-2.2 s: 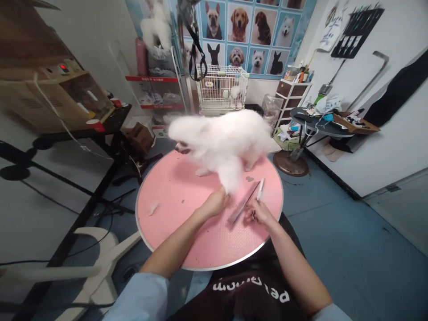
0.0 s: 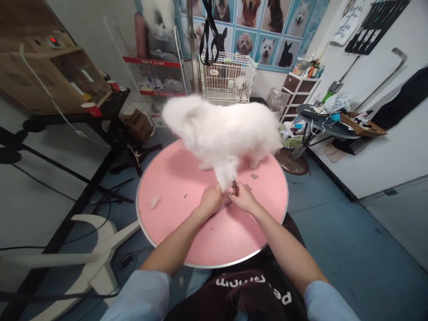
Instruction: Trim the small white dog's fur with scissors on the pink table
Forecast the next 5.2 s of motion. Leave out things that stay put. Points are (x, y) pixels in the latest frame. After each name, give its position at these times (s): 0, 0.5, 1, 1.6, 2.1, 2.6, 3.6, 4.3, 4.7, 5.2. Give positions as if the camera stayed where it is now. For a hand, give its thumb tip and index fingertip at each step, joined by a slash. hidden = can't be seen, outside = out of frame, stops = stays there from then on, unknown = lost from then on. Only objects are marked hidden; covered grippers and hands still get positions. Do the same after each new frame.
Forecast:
metal grooming scissors: (234, 186) (237, 189) (235, 185) (235, 184) (231, 182) (233, 194) (231, 187) (217, 186) (213, 173) (214, 173)
right hand: (230, 200)/(234, 194) (231, 197)/(234, 191) (229, 195)/(231, 187) (231, 193)/(230, 184) (230, 192)/(228, 184) (236, 207)/(227, 202) (232, 196)/(222, 189) (216, 196)/(211, 190) (212, 170)/(211, 168) (216, 170)/(211, 169)

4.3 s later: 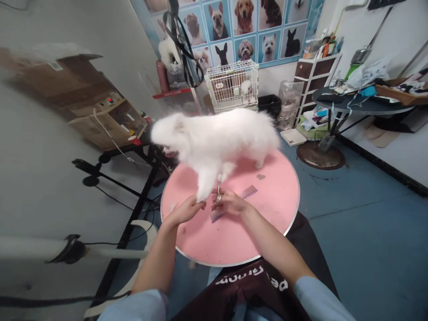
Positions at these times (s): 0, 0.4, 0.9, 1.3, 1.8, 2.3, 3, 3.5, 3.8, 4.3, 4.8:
metal grooming scissors: (219, 190) (213, 178) (215, 178) (219, 174) (225, 175) (222, 181) (210, 182) (216, 176) (222, 173) (224, 172) (214, 177)
left hand: (202, 205)/(201, 207) (185, 199)/(183, 201) (185, 200)/(184, 201) (187, 198)/(184, 200) (188, 196)/(185, 199) (189, 195)/(183, 201) (185, 185)/(177, 194) (185, 183)/(180, 191) (186, 182)/(181, 190) (185, 180)/(177, 191) (185, 179)/(176, 191)
right hand: (217, 199)/(214, 194) (212, 176)/(211, 173) (215, 175)/(212, 175) (219, 175)/(217, 173) (224, 172)/(222, 170) (217, 181)/(215, 177) (203, 179)/(206, 176) (209, 177)/(213, 173) (216, 176)/(217, 170) (218, 174)/(218, 170) (204, 181)/(207, 176)

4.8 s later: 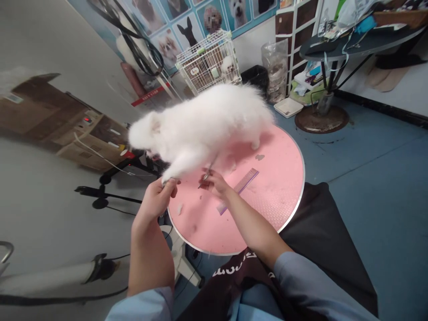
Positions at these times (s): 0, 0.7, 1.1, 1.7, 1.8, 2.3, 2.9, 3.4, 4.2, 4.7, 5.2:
metal grooming scissors: (209, 169) (191, 184) (188, 181) (191, 179) (184, 176) (199, 175) (211, 168) (217, 164) (220, 159) (244, 179) (256, 190)
small fluffy white dog: (203, 124) (203, 124) (202, 124) (203, 124) (203, 124) (204, 128) (201, 127) (200, 130) stops
left hand: (175, 180)/(171, 194) (173, 168)/(174, 181) (170, 171)/(169, 186) (167, 171)/(170, 185) (167, 171)/(169, 185) (166, 173)/(168, 186) (170, 177)/(173, 188) (173, 179)/(177, 188) (176, 180)/(180, 190) (182, 178)/(184, 184) unknown
right hand: (200, 176)/(202, 170) (175, 187)/(182, 187) (175, 182)/(181, 182) (177, 180)/(186, 176) (176, 179)/(186, 176) (185, 176)/(194, 172) (200, 170)/(208, 165) (209, 168)/(213, 162) (214, 164)/(215, 161) (253, 181)/(250, 178) (256, 191)/(254, 191)

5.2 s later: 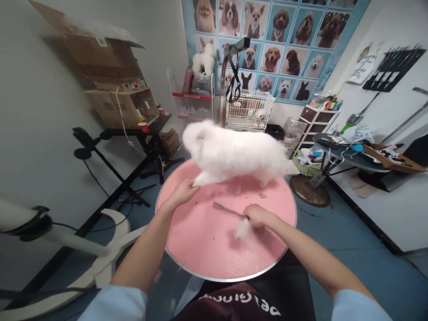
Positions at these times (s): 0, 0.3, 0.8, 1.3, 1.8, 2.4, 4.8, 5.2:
metal grooming scissors: (246, 224) (234, 217) (255, 187) (258, 199) (249, 220) (211, 193) (204, 176) (212, 179)
purple metal comb: (230, 210) (228, 201) (255, 175) (243, 196) (230, 221) (247, 222) stops
small fluffy white dog: (234, 154) (234, 154) (234, 151) (236, 153) (237, 153) (252, 156) (250, 152) (248, 153)
right hand: (246, 225)/(244, 224) (245, 217)/(240, 214) (260, 185)/(256, 188) (254, 187)/(253, 191) (248, 214)/(247, 216) (213, 190)/(206, 189) (198, 174)/(203, 174) (207, 175)/(210, 174)

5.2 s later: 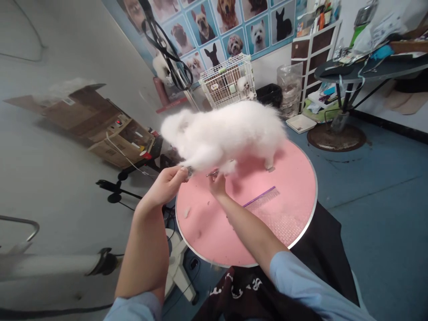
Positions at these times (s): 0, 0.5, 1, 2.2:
metal grooming scissors: (215, 173) (224, 169) (228, 165) (244, 162)
right hand: (207, 172)/(210, 169) (217, 171)/(216, 169) (221, 168)/(221, 168) (239, 164)/(241, 158)

